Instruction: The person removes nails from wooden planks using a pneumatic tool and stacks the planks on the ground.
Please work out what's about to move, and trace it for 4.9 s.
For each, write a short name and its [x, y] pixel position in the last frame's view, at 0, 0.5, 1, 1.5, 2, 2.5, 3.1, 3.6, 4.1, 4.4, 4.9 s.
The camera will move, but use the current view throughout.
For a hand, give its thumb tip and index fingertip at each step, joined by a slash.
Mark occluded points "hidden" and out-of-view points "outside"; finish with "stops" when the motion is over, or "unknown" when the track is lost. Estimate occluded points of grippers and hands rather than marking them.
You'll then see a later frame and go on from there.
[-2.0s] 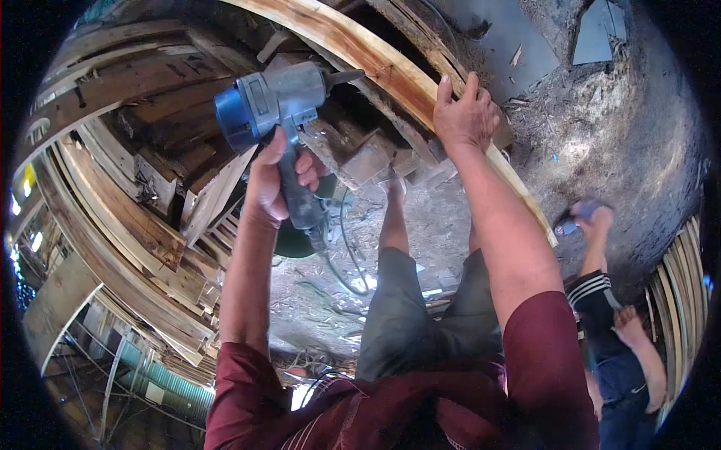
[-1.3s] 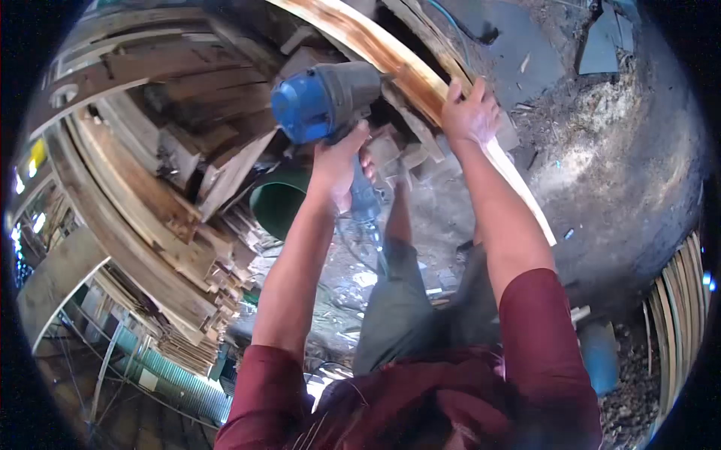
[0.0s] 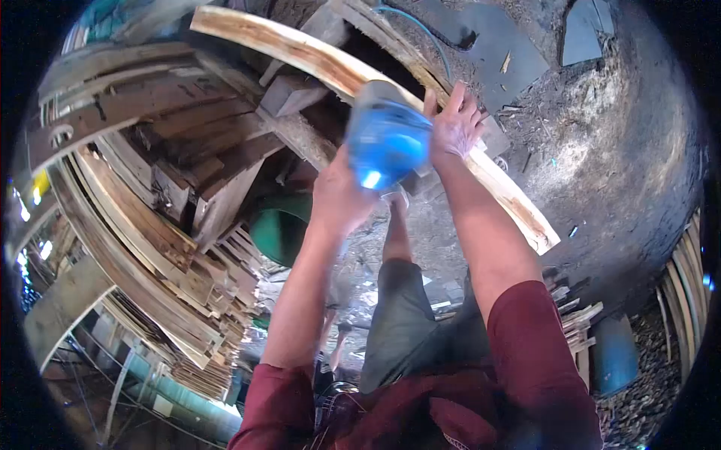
blue and silver pneumatic nail remover: [385, 135] [329, 126] [334, 261] [334, 176] [292, 180] [257, 160] [252, 136] [250, 159] [248, 159] [252, 122] [270, 150]
pale plank with brown center streak: [415, 108] [423, 118] [434, 126] [508, 140] [474, 137] [468, 136] [475, 136] [476, 139] [477, 138] [482, 138] [502, 145]
left hand: [374, 168]/[359, 141] [354, 144]/[363, 152] [355, 291]/[348, 281] [364, 192]/[364, 201] [320, 196]/[323, 204] [280, 173]/[291, 174] [270, 150]/[288, 159] [281, 170]/[293, 167] [277, 169]/[289, 168] [272, 141]/[284, 151] [283, 168]/[316, 157]
right hand: [433, 96]/[459, 84] [414, 138]/[439, 100] [534, 233]/[547, 205] [583, 194]/[586, 157] [399, 94]/[432, 69] [403, 94]/[434, 70] [401, 93]/[434, 70] [402, 94]/[434, 69] [401, 93]/[432, 69] [402, 93]/[433, 71] [412, 103]/[447, 79]

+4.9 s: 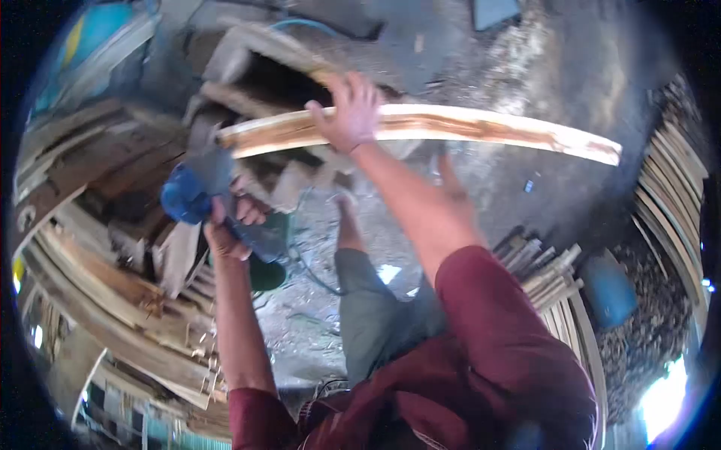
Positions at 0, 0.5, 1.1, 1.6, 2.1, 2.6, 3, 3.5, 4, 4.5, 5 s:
blue and silver pneumatic nail remover: [201, 186] [275, 218] [382, 294] [373, 303] [344, 322] [260, 279] [213, 226] [216, 204] [215, 211] [211, 194] [198, 186]
pale plank with brown center streak: [417, 121] [474, 119] [658, 242] [537, 240] [505, 225] [447, 161] [442, 141] [435, 141] [441, 151] [444, 153] [449, 152]
left hand: [215, 199]/[243, 181] [295, 223]/[294, 226] [389, 311]/[371, 304] [379, 319]/[353, 306] [348, 336]/[321, 322] [289, 283]/[288, 287] [246, 227]/[251, 231] [246, 208]/[249, 214] [245, 210]/[253, 214] [245, 199]/[247, 206] [230, 189]/[239, 198]
right hand: [320, 106]/[348, 74] [550, 138]/[527, 114] [676, 267]/[674, 273] [549, 294]/[541, 295] [520, 254]/[528, 250] [432, 176]/[465, 166] [427, 153]/[457, 140] [429, 154]/[461, 141] [431, 165]/[462, 154] stops

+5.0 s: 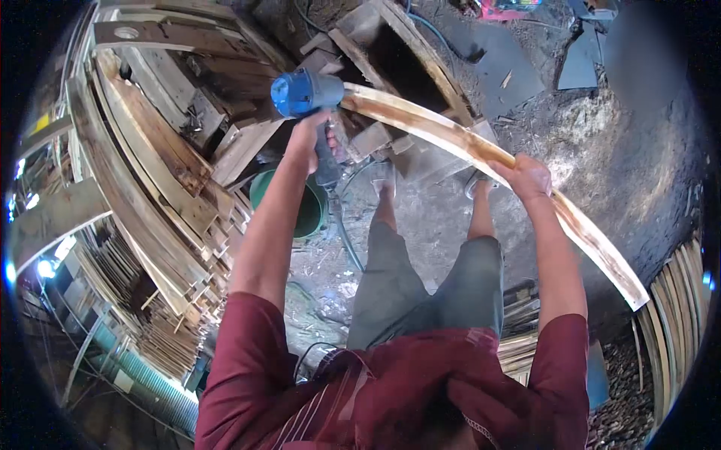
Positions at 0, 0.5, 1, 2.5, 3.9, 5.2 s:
blue and silver pneumatic nail remover: [306, 94] [339, 91] [350, 93] stops
pale plank with brown center streak: [507, 166] [513, 174] [557, 220] [388, 423] [378, 390] hidden
left hand: [330, 111]/[332, 123] [350, 122]/[319, 108] [551, 244]/[543, 229] [363, 199]/[363, 195] [321, 349]/[323, 338] [201, 293]/[203, 274]
right hand: [492, 166]/[517, 170] [530, 207]/[527, 224] [565, 250]/[549, 268] [392, 414]/[392, 412] [342, 357]/[339, 354] [451, 345]/[445, 347]

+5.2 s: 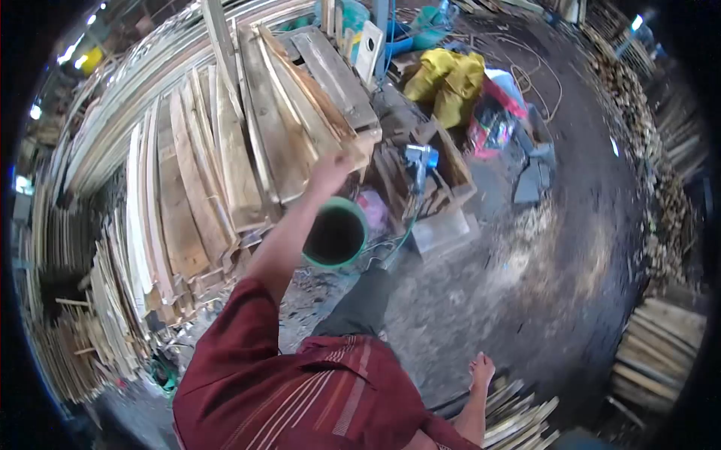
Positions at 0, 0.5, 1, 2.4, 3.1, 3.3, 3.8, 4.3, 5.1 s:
blue and silver pneumatic nail remover: [421, 157] [421, 157] [421, 157] [421, 157] [448, 142] [450, 144] [421, 179] [413, 170] [420, 152]
orange-brown plank with notched edge: [309, 88] [307, 72] [393, 80] [457, 167] [459, 167] [463, 169] [464, 162] [485, 216] [478, 174]
left hand: [352, 161]/[349, 161] [332, 119]/[309, 118] [438, 163]/[436, 162] [420, 181]/[403, 162] [451, 156]/[446, 162] [451, 157]/[445, 164] [422, 204]/[419, 208] [419, 189]/[413, 195] [425, 171]/[422, 174]
right hand: [479, 357]/[473, 363] [492, 298]/[494, 303] [493, 189]/[489, 199] [470, 203]/[477, 216] [472, 207]/[477, 222] [472, 207]/[478, 221] [469, 185]/[472, 205] [542, 247]/[550, 255] [444, 169]/[462, 171]

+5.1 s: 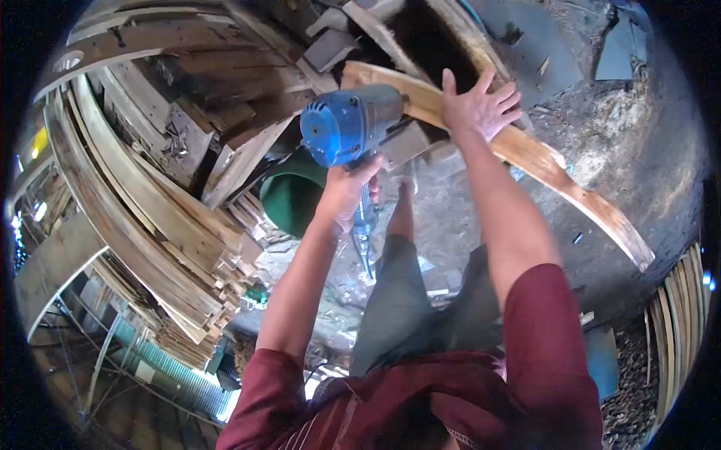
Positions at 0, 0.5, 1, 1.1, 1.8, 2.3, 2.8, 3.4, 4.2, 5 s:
blue and silver pneumatic nail remover: [350, 124] [287, 128] [287, 89] [286, 95] [275, 104] [281, 111] [292, 91] [325, 120] [386, 265] [308, 145]
orange-brown plank with notched edge: [524, 151] [520, 149] [523, 149] [523, 148] [523, 149] [521, 148] [521, 148] [536, 157] hidden [547, 154]
left hand: [379, 161]/[377, 165] [320, 156]/[327, 150] [325, 125]/[326, 130] [326, 127]/[327, 132] [315, 135]/[316, 138] [318, 141]/[321, 145] [328, 129]/[335, 135] [355, 148]/[358, 140] [401, 288]/[392, 276] [343, 159]/[353, 172]
right hand: [448, 79]/[495, 73] [451, 75]/[497, 66] [452, 75]/[497, 65] [451, 75]/[496, 66] [452, 74]/[496, 65] [452, 74]/[497, 65] [453, 74]/[497, 66] [611, 238]/[601, 204] unknown

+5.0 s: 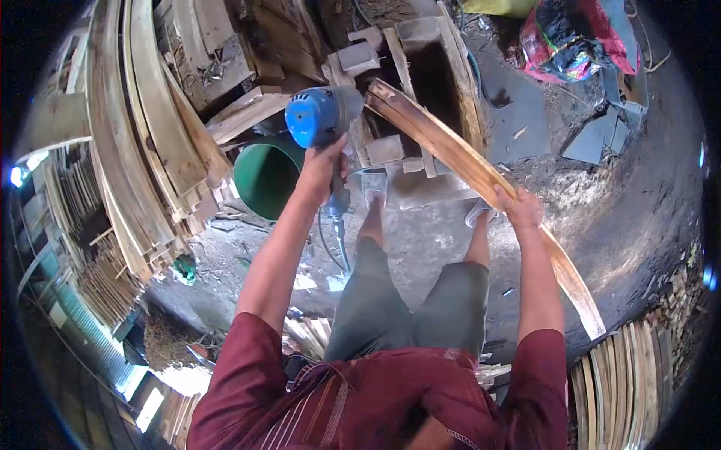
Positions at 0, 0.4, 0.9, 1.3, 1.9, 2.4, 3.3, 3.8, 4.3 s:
blue and silver pneumatic nail remover: [322, 115] [340, 95] [348, 87] [315, 86] [381, 89] [385, 96] stops
orange-brown plank with notched edge: [498, 191] [499, 191] [499, 192] [501, 200] [541, 250] outside [340, 393] [306, 393] [301, 395]
left hand: [343, 136]/[345, 149] [355, 122]/[355, 133] [367, 110]/[365, 127] [348, 113]/[347, 119] [381, 130]/[363, 104] [358, 269]/[363, 256] [351, 395]/[357, 391] [313, 390]/[327, 384] [295, 353]/[295, 345]
right hand: [495, 190]/[516, 202] [494, 189]/[516, 198] [495, 189]/[515, 201] [499, 196]/[518, 209] [532, 296]/[525, 300] outside [330, 397]/[342, 405] [257, 373]/[250, 366] [289, 386]/[281, 382]

